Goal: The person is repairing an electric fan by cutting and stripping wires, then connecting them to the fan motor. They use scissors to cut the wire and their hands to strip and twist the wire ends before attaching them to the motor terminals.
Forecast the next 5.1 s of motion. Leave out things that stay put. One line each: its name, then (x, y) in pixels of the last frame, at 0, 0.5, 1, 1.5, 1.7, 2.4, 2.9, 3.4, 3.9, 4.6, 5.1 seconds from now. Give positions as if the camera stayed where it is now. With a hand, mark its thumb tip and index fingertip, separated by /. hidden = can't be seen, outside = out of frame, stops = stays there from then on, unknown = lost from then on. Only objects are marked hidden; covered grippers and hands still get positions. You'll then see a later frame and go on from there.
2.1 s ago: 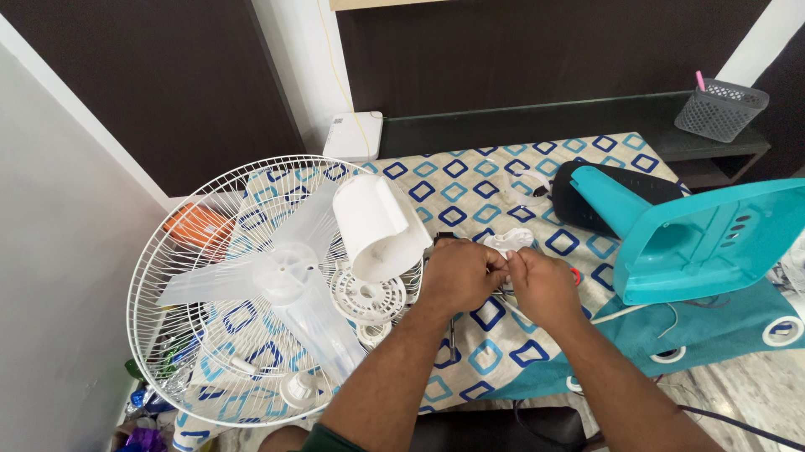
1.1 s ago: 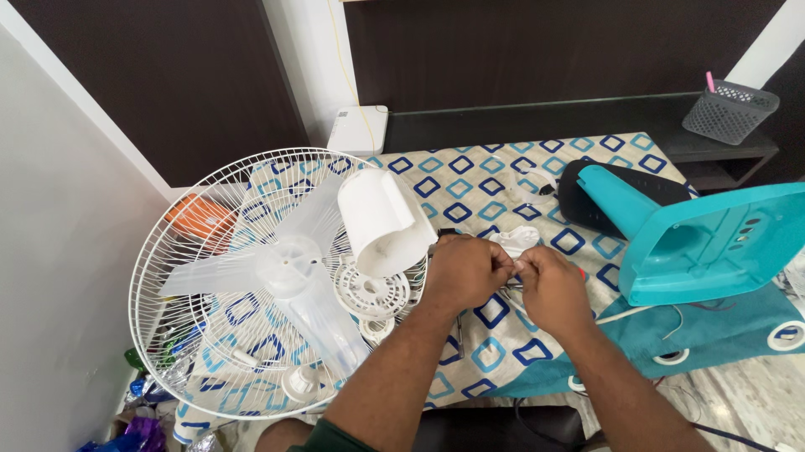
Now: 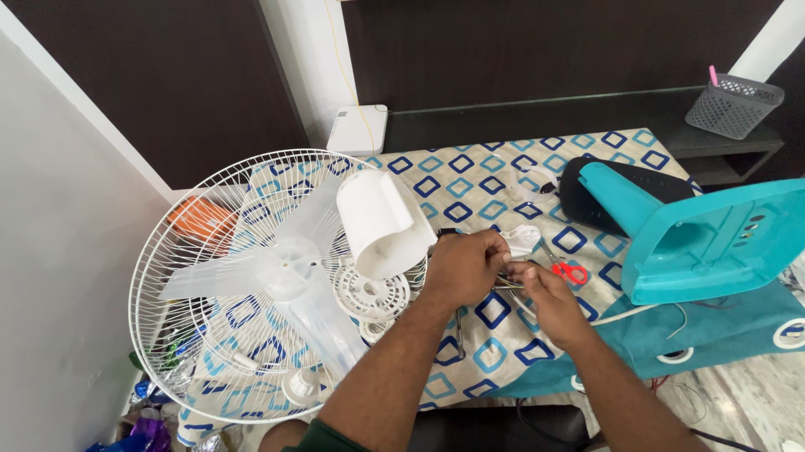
left hand: (510, 253)/(504, 254) (507, 247)/(501, 248) (498, 280)/(502, 266) (511, 272)/(509, 265) (502, 271)/(508, 264) (506, 257)/(509, 253) (496, 237)/(496, 240) (502, 247)/(499, 248) (508, 259)/(501, 260) (501, 253)/(494, 254) (501, 242)/(497, 243)
right hand: (528, 268)/(508, 267) (517, 278)/(513, 273) (529, 270)/(526, 262) (535, 266)/(530, 264) (537, 266)/(533, 256) (517, 283)/(515, 265) (515, 281)/(515, 272) (520, 265)/(514, 261) stops

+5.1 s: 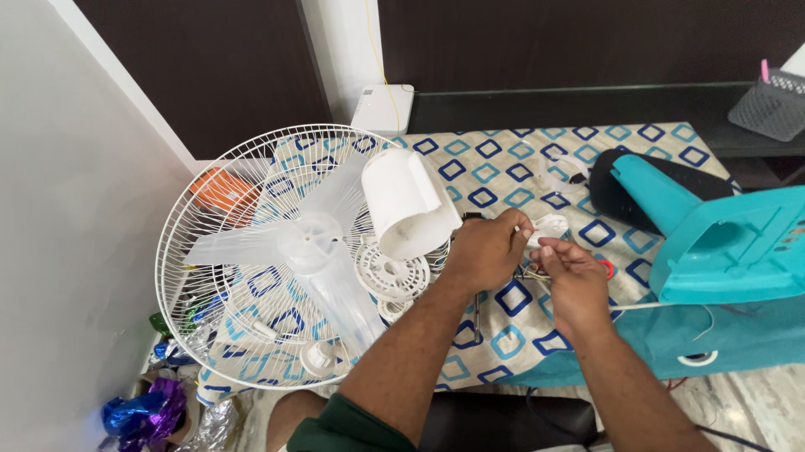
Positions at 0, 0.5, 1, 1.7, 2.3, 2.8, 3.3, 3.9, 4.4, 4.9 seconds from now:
white power cable: (621, 308) (630, 308) (643, 305) (636, 304) (633, 302) (638, 301) (639, 303) (637, 303) stops
left hand: (530, 228)/(526, 229) (528, 232)/(526, 229) (532, 229)/(531, 235) (535, 240)/(533, 235) (536, 240)/(530, 235) (535, 235)/(531, 239) (536, 239)/(531, 242) stops
right hand: (544, 251)/(539, 244) (535, 251)/(531, 246) (554, 244)/(555, 237) (541, 244)/(541, 237) (536, 244)/(538, 239) (545, 249)/(542, 240) (543, 244)/(536, 229) (545, 243)/(543, 241) stops

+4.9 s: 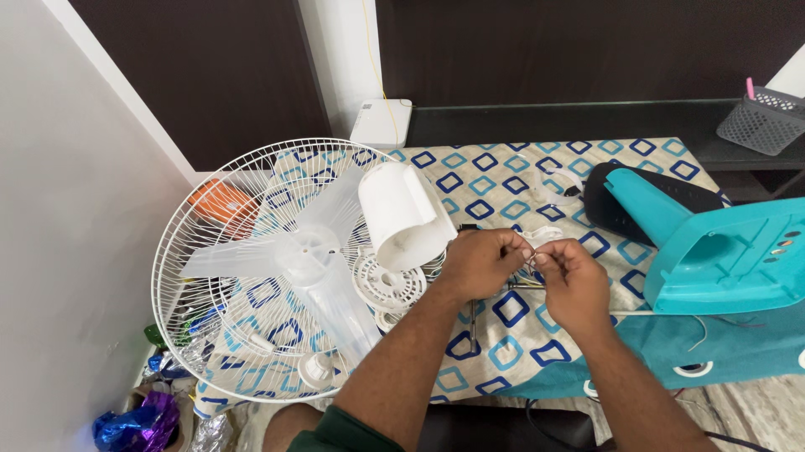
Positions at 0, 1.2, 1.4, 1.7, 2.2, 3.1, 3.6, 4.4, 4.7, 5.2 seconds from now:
right hand: (537, 255)/(539, 254) (537, 253)/(536, 256) (537, 253)/(540, 255) (537, 256)/(540, 255) (536, 249)/(532, 270) (538, 261)/(537, 258) (536, 259)/(538, 263) (561, 239)/(541, 267) (539, 265)/(539, 249) (536, 265)/(539, 258)

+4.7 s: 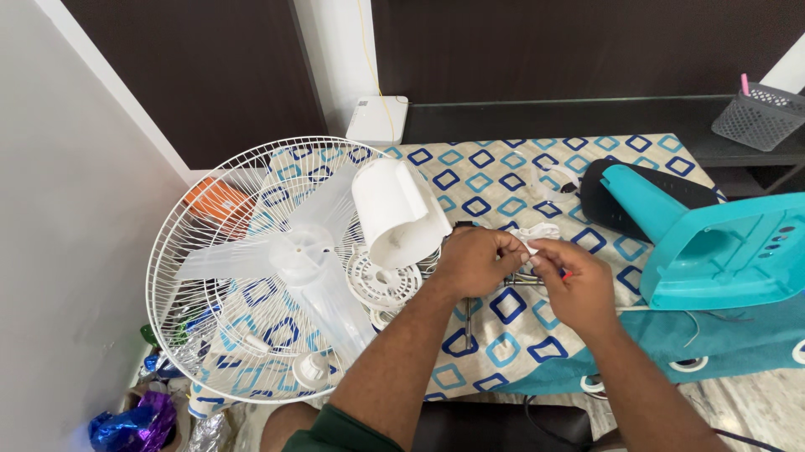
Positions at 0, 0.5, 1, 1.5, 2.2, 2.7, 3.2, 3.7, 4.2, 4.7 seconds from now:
right hand: (536, 261)/(535, 246) (533, 261)/(536, 254) (533, 260)/(537, 254) (534, 260)/(532, 262) (535, 261)/(532, 257) (534, 259)/(529, 266) (540, 264)/(529, 265) (540, 262)/(530, 261) stops

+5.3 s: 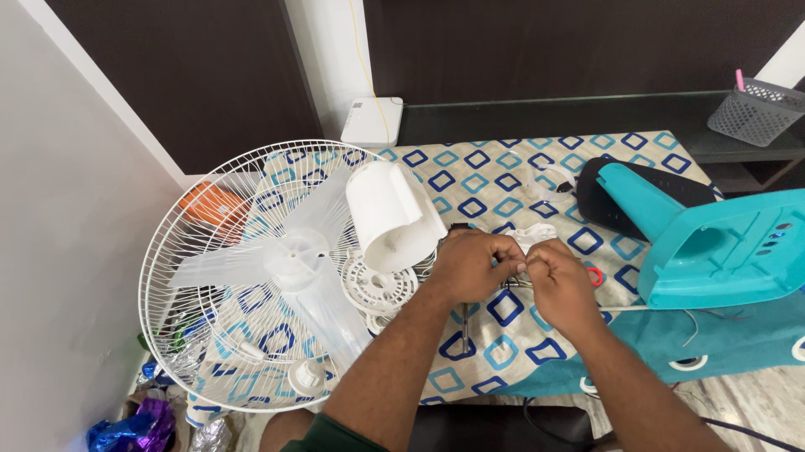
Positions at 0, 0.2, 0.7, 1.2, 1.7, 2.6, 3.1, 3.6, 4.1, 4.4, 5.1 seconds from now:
left hand: (523, 267)/(517, 266) (523, 265)/(517, 265) (522, 261)/(520, 264) (523, 263)/(518, 265) (516, 267)/(522, 264) (510, 264)/(514, 230) (504, 246)/(511, 236) (507, 269)/(512, 248) (498, 255)/(506, 244) (492, 250)/(508, 236) (492, 249)/(507, 236)
right hand: (535, 259)/(529, 267) (530, 260)/(523, 268) (550, 241)/(534, 270) (528, 257)/(529, 260) (538, 250)/(535, 271) (547, 271)/(531, 256) (555, 273)/(536, 265) (557, 268)/(533, 268) (561, 267)/(535, 270) (545, 269)/(524, 276) (547, 261)/(519, 272)

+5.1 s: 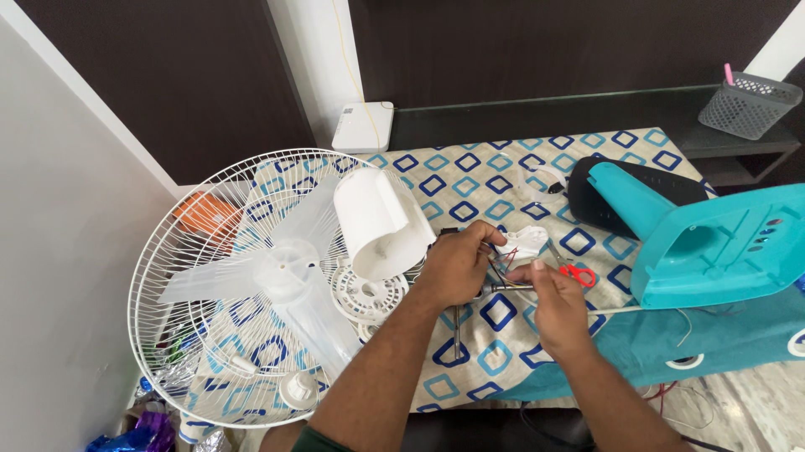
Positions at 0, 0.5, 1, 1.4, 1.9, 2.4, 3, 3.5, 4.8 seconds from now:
left hand: (482, 254)/(497, 240) (481, 255)/(497, 239) (481, 256)/(500, 232) (479, 256)/(499, 232) (480, 256)/(501, 231) (484, 256)/(501, 232) (498, 276)/(503, 242) (497, 273)/(502, 248) (491, 248)/(500, 245)
right hand: (537, 264)/(510, 275) (503, 274)/(496, 257) (501, 277)/(495, 262) (503, 277)/(494, 260) (501, 277)/(501, 274) (542, 272)/(536, 269) (536, 288)/(525, 278) (518, 294)/(519, 281) (514, 270)/(516, 266)

